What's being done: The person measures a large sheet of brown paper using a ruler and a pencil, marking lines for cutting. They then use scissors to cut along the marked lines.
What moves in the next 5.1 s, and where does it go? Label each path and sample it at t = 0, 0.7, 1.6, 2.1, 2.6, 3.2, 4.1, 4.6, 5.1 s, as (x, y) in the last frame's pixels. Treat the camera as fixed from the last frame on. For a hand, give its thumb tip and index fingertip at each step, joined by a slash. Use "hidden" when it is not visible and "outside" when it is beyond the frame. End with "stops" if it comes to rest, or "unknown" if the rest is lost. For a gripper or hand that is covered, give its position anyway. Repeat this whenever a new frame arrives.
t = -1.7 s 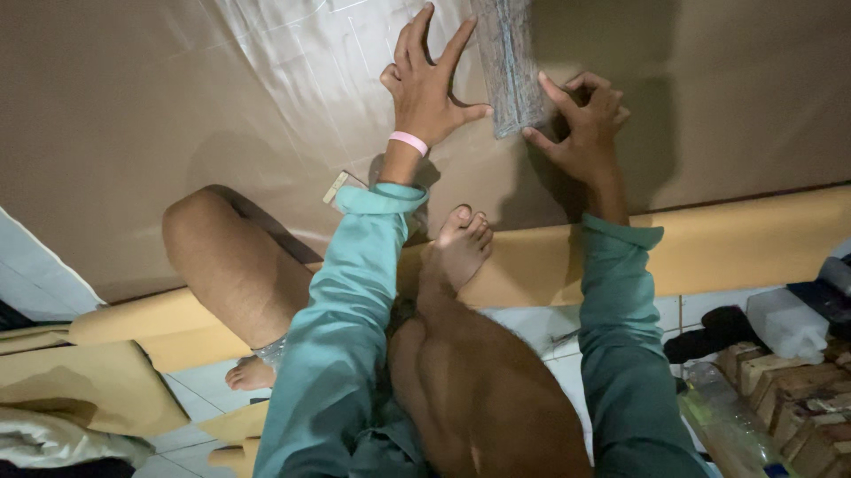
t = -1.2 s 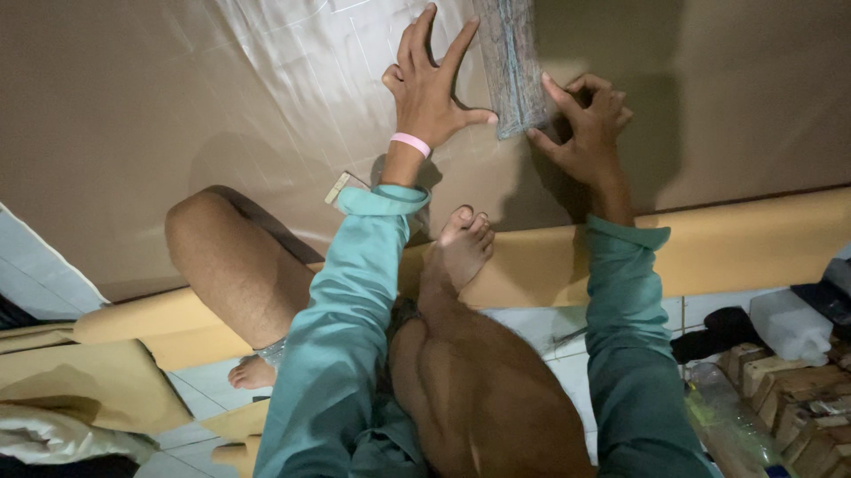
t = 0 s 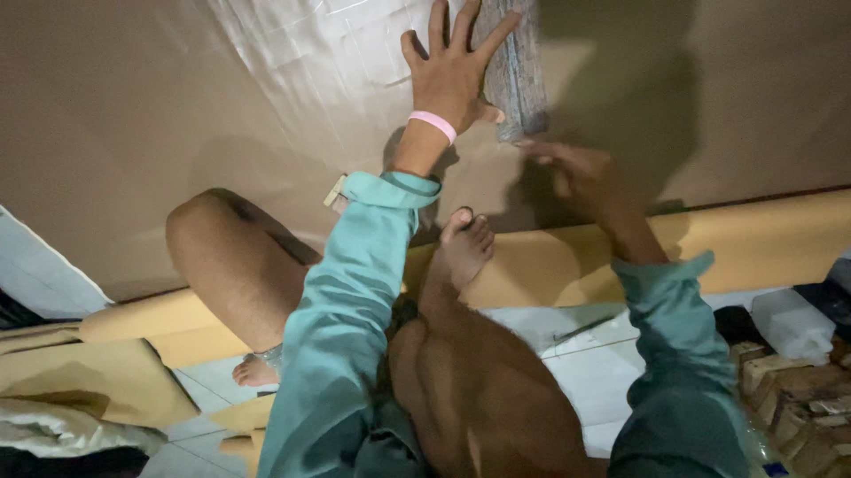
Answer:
long gray template: (516, 64) (510, 59) (577, 54) (578, 52) (578, 55) (578, 54) (572, 52) (568, 30) (568, 30)
small two-pronged metal marking tool: (535, 143) hidden (619, 84) (626, 51) (607, 91) (591, 126) hidden hidden hidden
left hand: (495, 119)/(514, 13) (498, 123)/(481, 7) (557, 108)/(562, 18) (557, 104)/(563, 16) (558, 104)/(561, 17) (553, 106)/(558, 20) (553, 105)/(538, 2) (503, 135)/(507, 74) (151, 306)/(121, 295)
right hand: (554, 164)/(539, 145) (545, 117)/(524, 110) (657, 92)/(631, 87) (674, 66)/(644, 57) unknown

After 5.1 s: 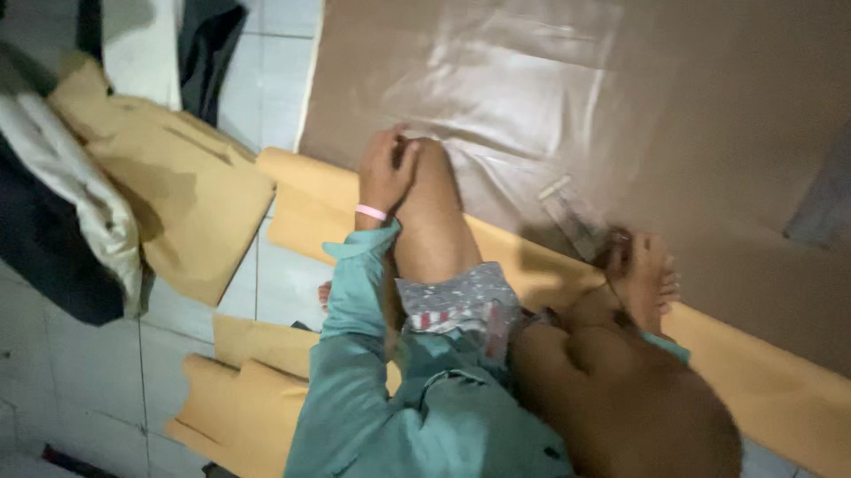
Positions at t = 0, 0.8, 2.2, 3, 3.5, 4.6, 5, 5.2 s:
short tan template with yellow ends: (576, 218) (576, 218) (576, 218) (778, 209) outside outside outside outside
left hand: (415, 153)/(406, 129) (431, 119)/(451, 114) (547, 206)/(567, 163) (824, 181)/(843, 161) outside (785, 261)/(784, 230) (795, 257)/(796, 227) (821, 219)/(828, 196)
right hand: (620, 246)/(632, 239) (612, 231)/(619, 223) (755, 228)/(793, 214) outside outside outside outside outside

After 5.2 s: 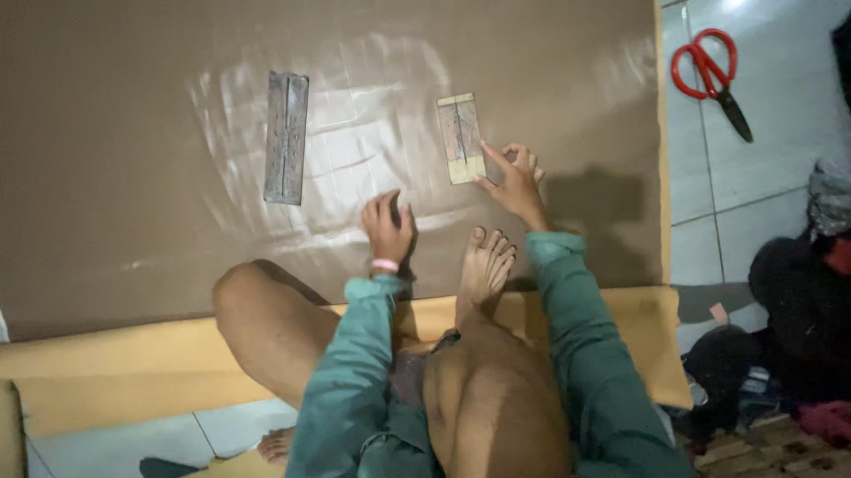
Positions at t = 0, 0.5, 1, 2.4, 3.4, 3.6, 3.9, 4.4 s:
short tan template with yellow ends: (461, 138) (459, 140) (460, 140) (460, 141) (460, 140) (462, 140) (452, 148) (501, 135)
small two-pronged metal marking tool: hidden hidden hidden (493, 104) (476, 120) (493, 128) (517, 138) hidden
left hand: (410, 208)/(399, 191) (436, 149)/(438, 125) (437, 150)/(439, 128) (454, 180)/(460, 123) (454, 180)/(448, 111) (451, 179)/(458, 114) (444, 154)/(443, 116) (488, 148)/(474, 122)
right hand: (475, 182)/(485, 145) (473, 178)/(481, 142) (474, 181)/(481, 143) (507, 112)/(498, 104) (493, 136)/(481, 125) (474, 161)/(467, 153) (541, 143)/(526, 142) (520, 181)/(541, 137)

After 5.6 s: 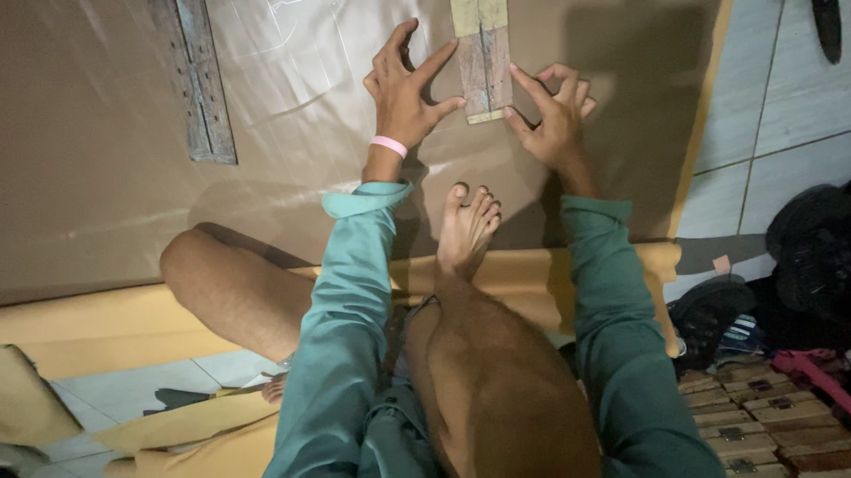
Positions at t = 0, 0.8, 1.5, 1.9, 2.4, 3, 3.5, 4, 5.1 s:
short tan template with yellow ends: (484, 57) (486, 54) (484, 51) (483, 56) (484, 53) (537, 45) stops
small two-pronged metal marking tool: hidden (565, 23) (523, 123) (544, 93) (514, 99) (579, 84) (591, 71) hidden hidden
left hand: (465, 112)/(454, 46) (470, 120)/(480, 36) (470, 122)/(484, 32) (471, 122)/(467, 22) (474, 125)/(462, 29) (524, 112)/(519, 16) (524, 118)/(524, 27) (523, 113)/(515, 27) (523, 113)/(514, 25)
right hand: (505, 117)/(515, 73) (583, 36)/(567, 28) (542, 148)/(519, 128) (555, 120)/(543, 101) (526, 120)/(516, 107) (607, 95)/(588, 90) (622, 86)/(600, 77) (601, 19)/outside (568, 68)/(555, 69)

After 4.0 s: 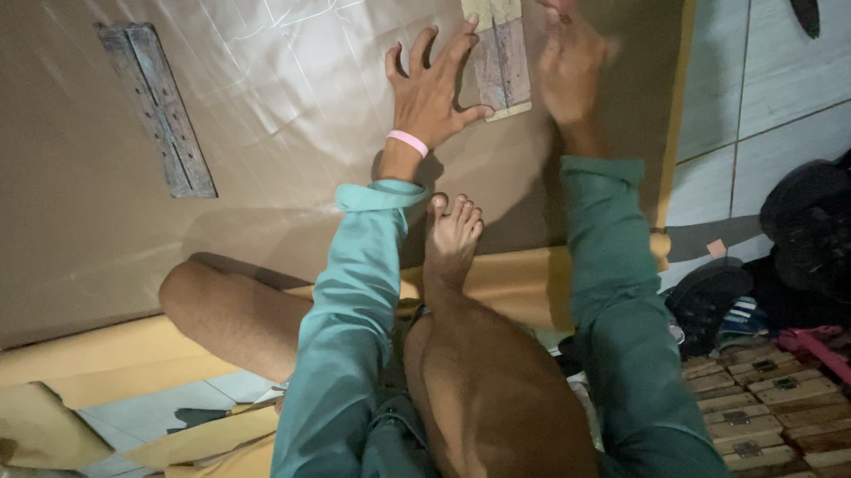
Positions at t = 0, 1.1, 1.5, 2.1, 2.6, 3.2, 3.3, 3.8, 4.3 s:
short tan template with yellow ends: (499, 53) (495, 54) (515, 50) (556, 38) stops
small two-pronged metal marking tool: hidden hidden (561, 60) (598, 70) (607, 37) (590, 106) (582, 102) (604, 63) (593, 77)
left hand: (491, 120)/(470, 37) (490, 121)/(469, 35) (511, 116)/(497, 22) (543, 103)/(529, 7) stops
right hand: (557, 21)/(542, 1) (527, 75)/(515, 76) (589, 85)/(570, 76) (631, 87)/(610, 79) (641, 61)/(619, 50) (608, 118)/(598, 108) (596, 123)/(583, 116) (627, 79)/(613, 68) (611, 103)/(598, 93)

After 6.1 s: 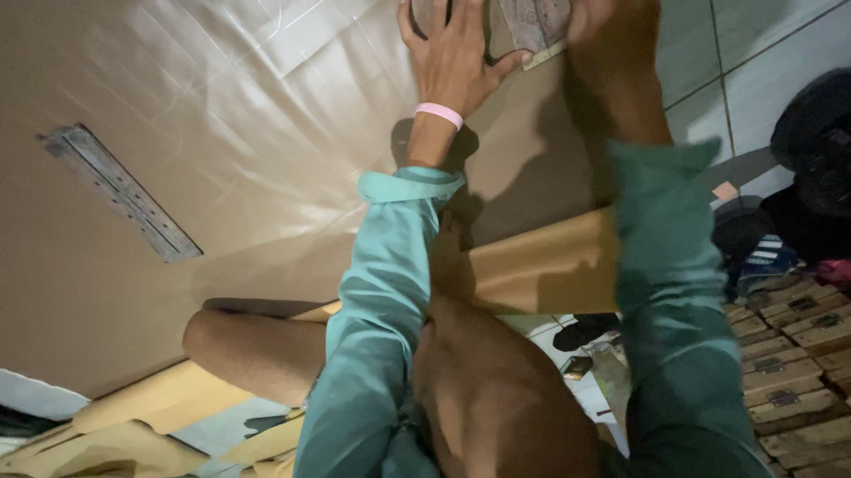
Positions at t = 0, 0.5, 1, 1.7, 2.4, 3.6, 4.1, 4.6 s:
short tan template with yellow ends: (535, 11) (534, 10) (529, 3) (237, 209) (292, 241) (200, 278) (130, 235) (280, 228)
left hand: (526, 53)/outside (523, 52)/outside (521, 56)/outside (271, 230)/(235, 215) (326, 251)/(275, 250) (245, 289)/(191, 300) (178, 250)/(142, 239) (333, 244)/(285, 233)
right hand: (593, 21)/(587, 23) (614, 54)/(597, 50) (575, 47)/(568, 47) (377, 214)/(380, 195) (503, 240)/(520, 232) (304, 118)/(296, 95) (365, 233)/(339, 212) (414, 184)/(406, 151)

